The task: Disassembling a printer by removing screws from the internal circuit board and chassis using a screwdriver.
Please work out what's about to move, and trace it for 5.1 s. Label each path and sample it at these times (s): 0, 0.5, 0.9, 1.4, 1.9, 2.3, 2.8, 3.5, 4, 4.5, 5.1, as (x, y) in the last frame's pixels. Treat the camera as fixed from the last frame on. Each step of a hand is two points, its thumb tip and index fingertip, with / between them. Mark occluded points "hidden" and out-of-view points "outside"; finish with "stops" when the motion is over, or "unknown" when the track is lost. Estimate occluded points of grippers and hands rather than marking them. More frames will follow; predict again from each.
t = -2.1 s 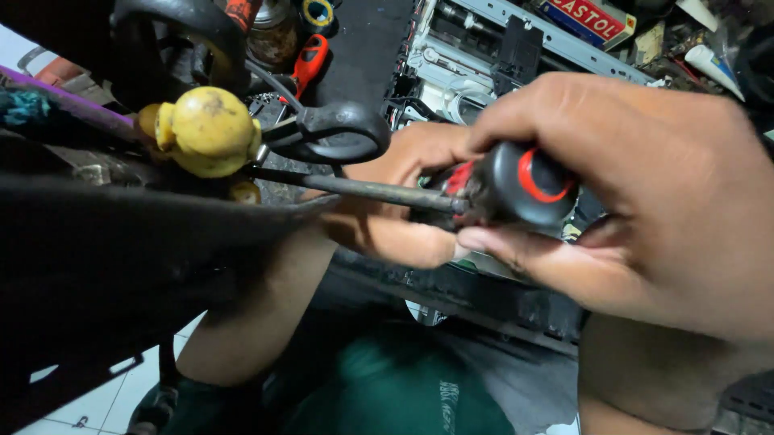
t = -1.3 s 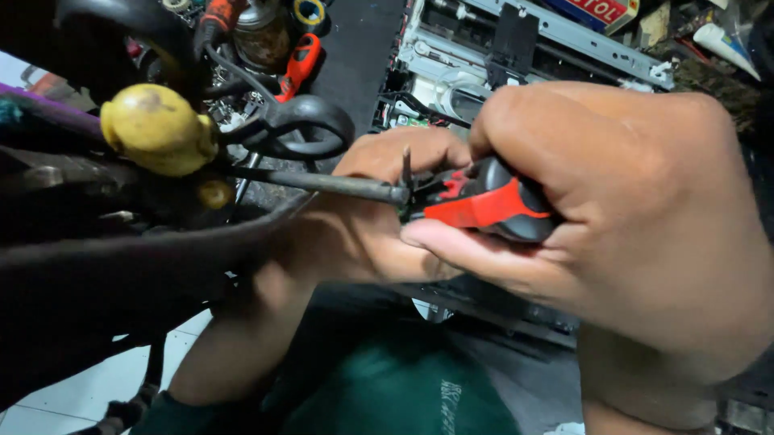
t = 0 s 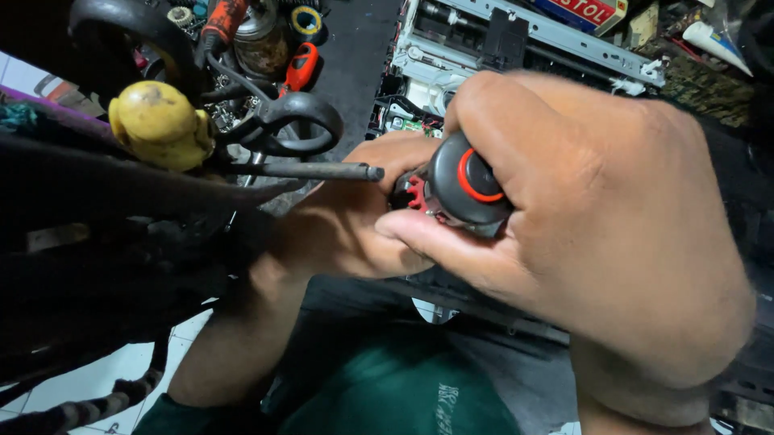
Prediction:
black and red multi-bit screwdriver: (460, 184) (458, 189) (473, 169) (478, 172) (469, 173) (476, 165) (468, 197) (454, 189) (461, 159) (476, 166) (589, 199)
left hand: (436, 228)/(456, 183) (415, 222)/(466, 182) (428, 253)/(463, 149) (443, 249)/(450, 143) (431, 229)/(465, 142) (453, 227)/(444, 195) (439, 230)/(490, 169) (426, 227)/(451, 205) (440, 221)/(447, 189) (420, 219)/(444, 188) (488, 245)/(526, 169)
right hand: (401, 206)/(466, 152) (415, 214)/(441, 171) (420, 187)/(493, 155) (421, 213)/(496, 142) (432, 216)/(432, 122) (415, 231)/(426, 142) (442, 218)/(466, 136) (416, 218)/(452, 146) (435, 181)/(483, 124) (390, 200)/(479, 145) (532, 337)/(668, 121)

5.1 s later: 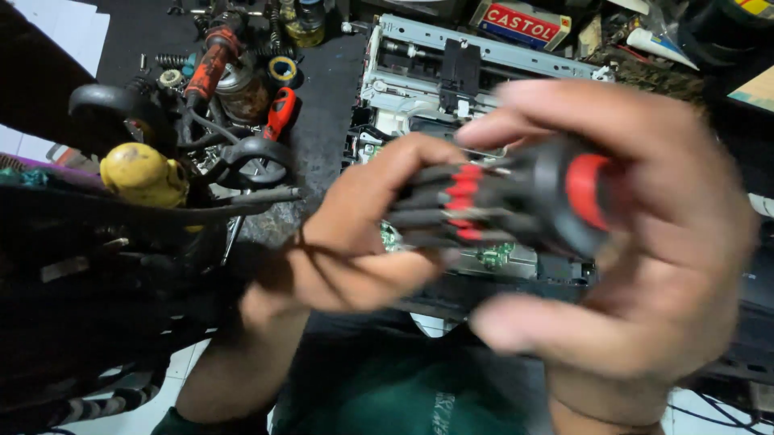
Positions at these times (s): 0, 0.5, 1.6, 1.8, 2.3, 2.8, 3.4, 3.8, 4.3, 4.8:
black and red multi-bit screwdriver: (502, 199) (733, 343) (746, 149) (705, 141) (767, 161) outside (650, 248) (551, 321) (528, 325) (522, 331)
left hand: (437, 250)/(460, 180) (559, 341)/(543, 317) (351, 238)/(350, 218) (370, 226)/(370, 210) (397, 225)/(399, 204) (558, 231)/(560, 228) (281, 204)/(301, 213) (299, 210)/(324, 202) (296, 227)/(323, 229) (381, 216)/(383, 192)
right hand: (462, 322)/(526, 132) (718, 359)/outside (710, 118)/(707, 131) (671, 113)/(679, 120) (748, 134)/(741, 140) outside (622, 252)/(592, 230) (510, 321)/(528, 260) (498, 326)/(529, 262) (494, 338)/(517, 264)

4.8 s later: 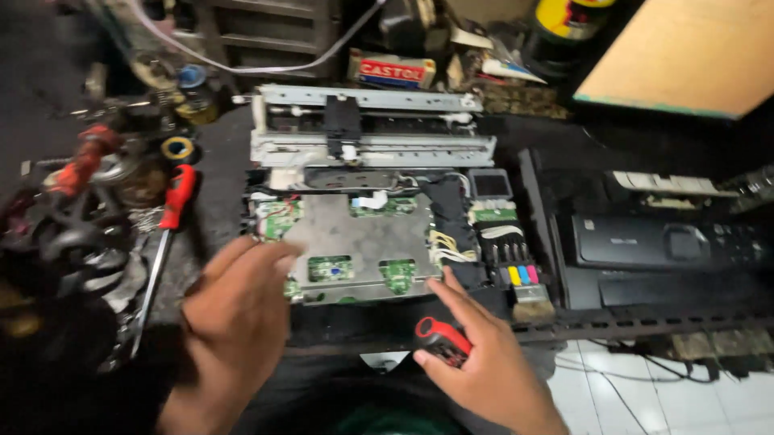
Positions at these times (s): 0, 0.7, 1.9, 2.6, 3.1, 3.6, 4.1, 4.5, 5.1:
black and red multi-bit screwdriver: (444, 342) (449, 341) (449, 344) (449, 341) (454, 344) (480, 356) (494, 386) (493, 365) (504, 339)
open printer chassis with circuit board: (375, 196) (375, 196) (375, 196) (375, 196) (375, 196) (377, 195) (373, 227) (359, 234) (352, 244)
left hand: (270, 264)/(273, 242) (420, 178)/(424, 180) (434, 178)/(434, 173) (172, 269)/(186, 284) (218, 317)/(231, 277) (227, 318)/(245, 290) (240, 387)/(267, 368) (229, 398)/(255, 381) outside/(314, 416)
right hand: (421, 355)/(427, 279) (428, 358)/(430, 280) (429, 359)/(435, 285) (428, 358)/(427, 283) (428, 360)/(429, 285) (450, 371)/(448, 290) (472, 404)/(480, 324) (465, 380)/(474, 320) (479, 353)/(483, 299)

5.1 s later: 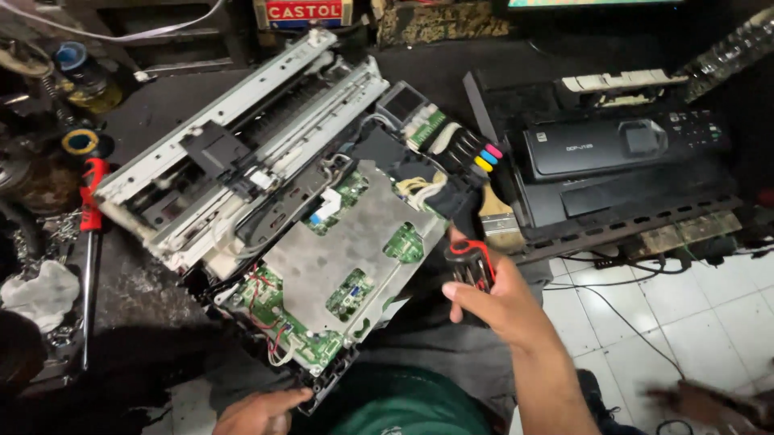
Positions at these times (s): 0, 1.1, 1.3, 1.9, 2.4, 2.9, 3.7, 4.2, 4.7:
black and red multi-bit screwdriver: (472, 266) (483, 345) (469, 347) (494, 330) (534, 283) (532, 238) (524, 238) (595, 238) (675, 281)
open printer chassis with circuit board: (308, 208) (330, 207) (330, 206) (341, 200) (346, 192) (334, 169) (333, 167) stops
left hand: (283, 409)/(309, 384) (145, 299)/(114, 262) (141, 292)/(113, 250) (157, 303)/(152, 269) (198, 347)/(184, 314) (198, 326)/(182, 297) (188, 327)/(186, 296) (211, 346)/(239, 359) (318, 257)/(345, 256)
right hand: (447, 284)/(446, 232) (438, 366)/(461, 268) (428, 375)/(453, 273) (448, 360)/(477, 263) (497, 317)/(503, 234) (493, 270)/(496, 195) (485, 271)/(488, 204) (588, 247)/(580, 195) (711, 254)/(722, 257)

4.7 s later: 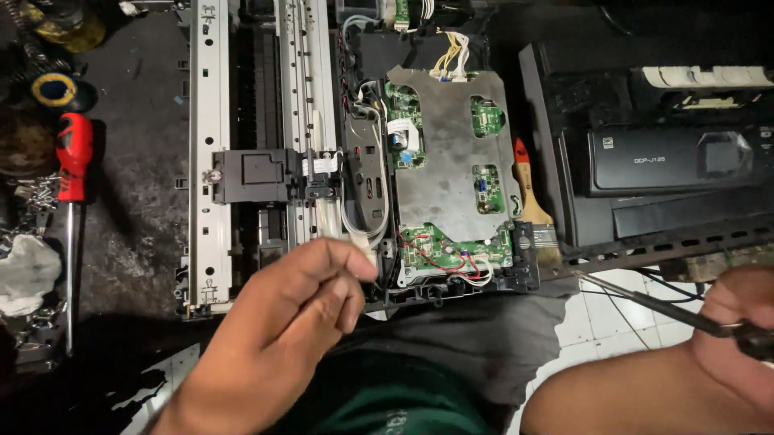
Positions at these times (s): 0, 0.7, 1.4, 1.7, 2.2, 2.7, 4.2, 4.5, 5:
black and red multi-bit screwdriver: (732, 332) (656, 237) (659, 231) (679, 232) (707, 248) (714, 259) (570, 175) (559, 176) (549, 180)
small silver screw: hidden hidden hidden (481, 304) (451, 294) (462, 303) hidden hidden hidden
left hand: (338, 289)/(370, 288) (402, 272)/(431, 278) (440, 279)/(427, 273) (454, 297)/(423, 282) (480, 311)/(439, 295) (490, 325)/(455, 302) (383, 295)/(395, 276) (376, 303)/(387, 298) (374, 302)/(386, 297)
right hand: outside (728, 233)/(682, 149) (724, 255)/(699, 149) (741, 260)/(720, 146) (741, 297)/(731, 175) (746, 309)/(743, 183) (525, 240)/(513, 130) (512, 238)/(505, 133) (505, 239)/(495, 136)

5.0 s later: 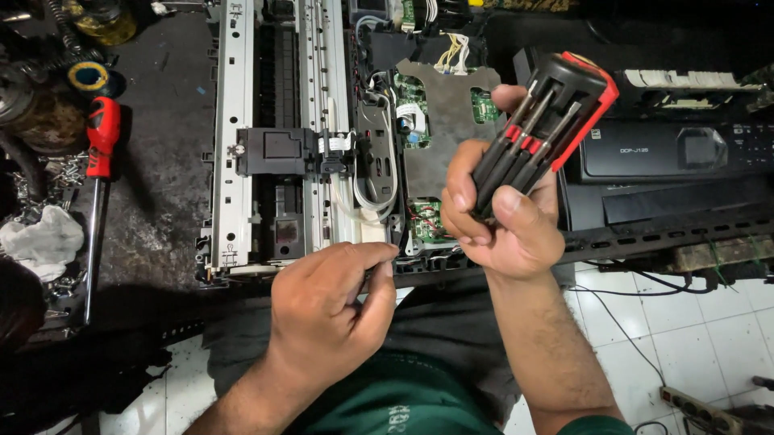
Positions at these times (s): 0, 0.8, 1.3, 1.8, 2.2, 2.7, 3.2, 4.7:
black and red multi-bit screwdriver: (538, 139) (551, 144) (496, 174) (543, 234) (516, 209) (518, 197) (527, 202) (491, 166)
left hand: (382, 261)/(393, 255) (454, 239)/(429, 163) (474, 236)/(447, 203) (475, 259)/(477, 239) (475, 248)/(472, 208) (500, 247)/(470, 217) (509, 244)/(468, 198) (481, 225)/(457, 208)
right hand: (501, 192)/(492, 106) (488, 193)/(515, 124) (450, 228)/(425, 128) (488, 285)/(459, 225) (437, 248)/(458, 189) (490, 249)/(504, 168) (483, 256)/(492, 155) (506, 257)/(535, 105)

